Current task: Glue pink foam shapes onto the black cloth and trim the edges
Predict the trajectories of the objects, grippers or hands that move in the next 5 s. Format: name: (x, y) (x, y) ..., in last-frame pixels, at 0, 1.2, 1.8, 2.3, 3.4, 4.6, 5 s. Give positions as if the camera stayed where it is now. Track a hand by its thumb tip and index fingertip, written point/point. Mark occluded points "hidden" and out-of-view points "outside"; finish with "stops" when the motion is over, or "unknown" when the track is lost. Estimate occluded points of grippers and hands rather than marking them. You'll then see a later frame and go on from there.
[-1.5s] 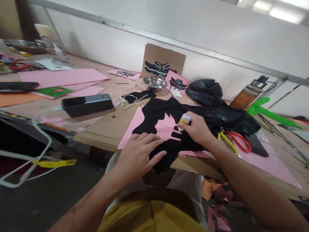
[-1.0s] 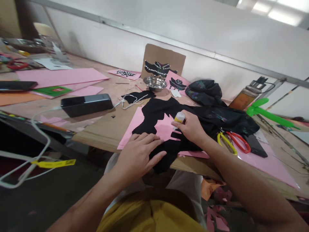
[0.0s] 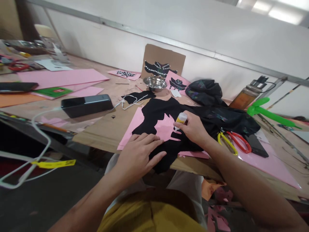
left hand: (165, 153)/(164, 143) (164, 153)/(164, 144) (165, 152)/(164, 144) (165, 152)/(164, 143) (165, 153)/(164, 144) (157, 131)/(152, 118) (156, 132)/(150, 117)

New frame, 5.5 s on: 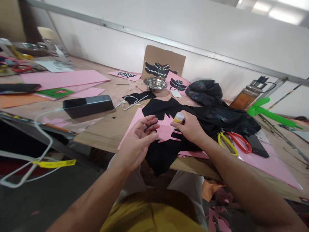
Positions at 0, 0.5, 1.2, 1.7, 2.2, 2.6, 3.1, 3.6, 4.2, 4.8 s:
left hand: (159, 133)/(153, 119) (158, 134)/(153, 118) (156, 131)/(151, 117) (155, 130)/(152, 122) (160, 152)/(166, 145) (169, 156)/(169, 144) stops

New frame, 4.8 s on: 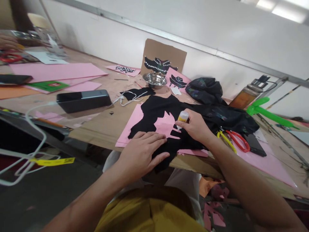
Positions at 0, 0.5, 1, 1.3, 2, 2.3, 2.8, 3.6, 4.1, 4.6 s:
small glue bottle with yellow label: (182, 118) (183, 119) (184, 119) (182, 118) (177, 115) (176, 117) (175, 119) (177, 117) (175, 121) (174, 122)
right hand: (175, 122)/(183, 122) (176, 123)/(184, 123) (177, 123)/(184, 123) (176, 123)/(183, 123) (169, 119)/(178, 120) (168, 121)/(177, 122) (167, 121)/(177, 123) (169, 120)/(179, 122) (166, 124)/(176, 125) (166, 125)/(176, 127)

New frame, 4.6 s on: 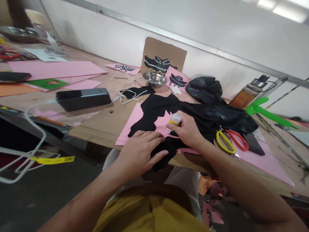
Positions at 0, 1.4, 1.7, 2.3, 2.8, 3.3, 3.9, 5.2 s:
small glue bottle with yellow label: (174, 121) (174, 121) (170, 121) (165, 119) (163, 117) (163, 116) (162, 116) (160, 120)
left hand: (167, 152)/(166, 142) (165, 151)/(165, 142) (163, 152)/(163, 143) (160, 149)/(161, 141) (160, 149)/(161, 141) (160, 150)/(161, 141) (160, 149)/(161, 140) (154, 150)/(155, 141)
right hand: (166, 124)/(176, 126) (165, 125)/(175, 126) (161, 125)/(172, 126) (155, 124)/(166, 124) (153, 120)/(165, 121) (152, 120)/(164, 120) (152, 120)/(164, 120) (149, 125)/(161, 124)

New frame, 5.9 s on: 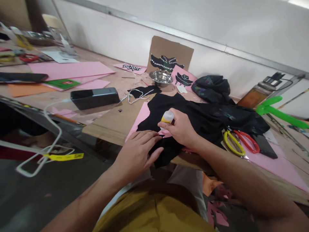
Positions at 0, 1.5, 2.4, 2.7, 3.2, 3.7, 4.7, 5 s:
left hand: (161, 149)/(162, 141) (157, 148)/(159, 142) (157, 148)/(158, 142) (157, 147)/(158, 142) (156, 147)/(158, 142) (156, 147)/(159, 141) (167, 156)/(169, 144) (167, 157)/(169, 143)

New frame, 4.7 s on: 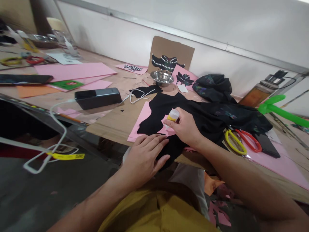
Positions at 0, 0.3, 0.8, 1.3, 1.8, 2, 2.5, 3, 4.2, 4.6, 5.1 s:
small glue bottle with yellow label: (173, 116) (171, 117) (172, 117) (172, 117) (171, 119) (168, 119) (174, 119) (173, 121) stops
right hand: (163, 120)/(175, 122) (161, 120)/(174, 122) (163, 120)/(175, 122) (162, 120)/(175, 121) (160, 123)/(172, 123) (158, 123)/(170, 123) (164, 123)/(177, 124) (163, 126)/(175, 126) stops

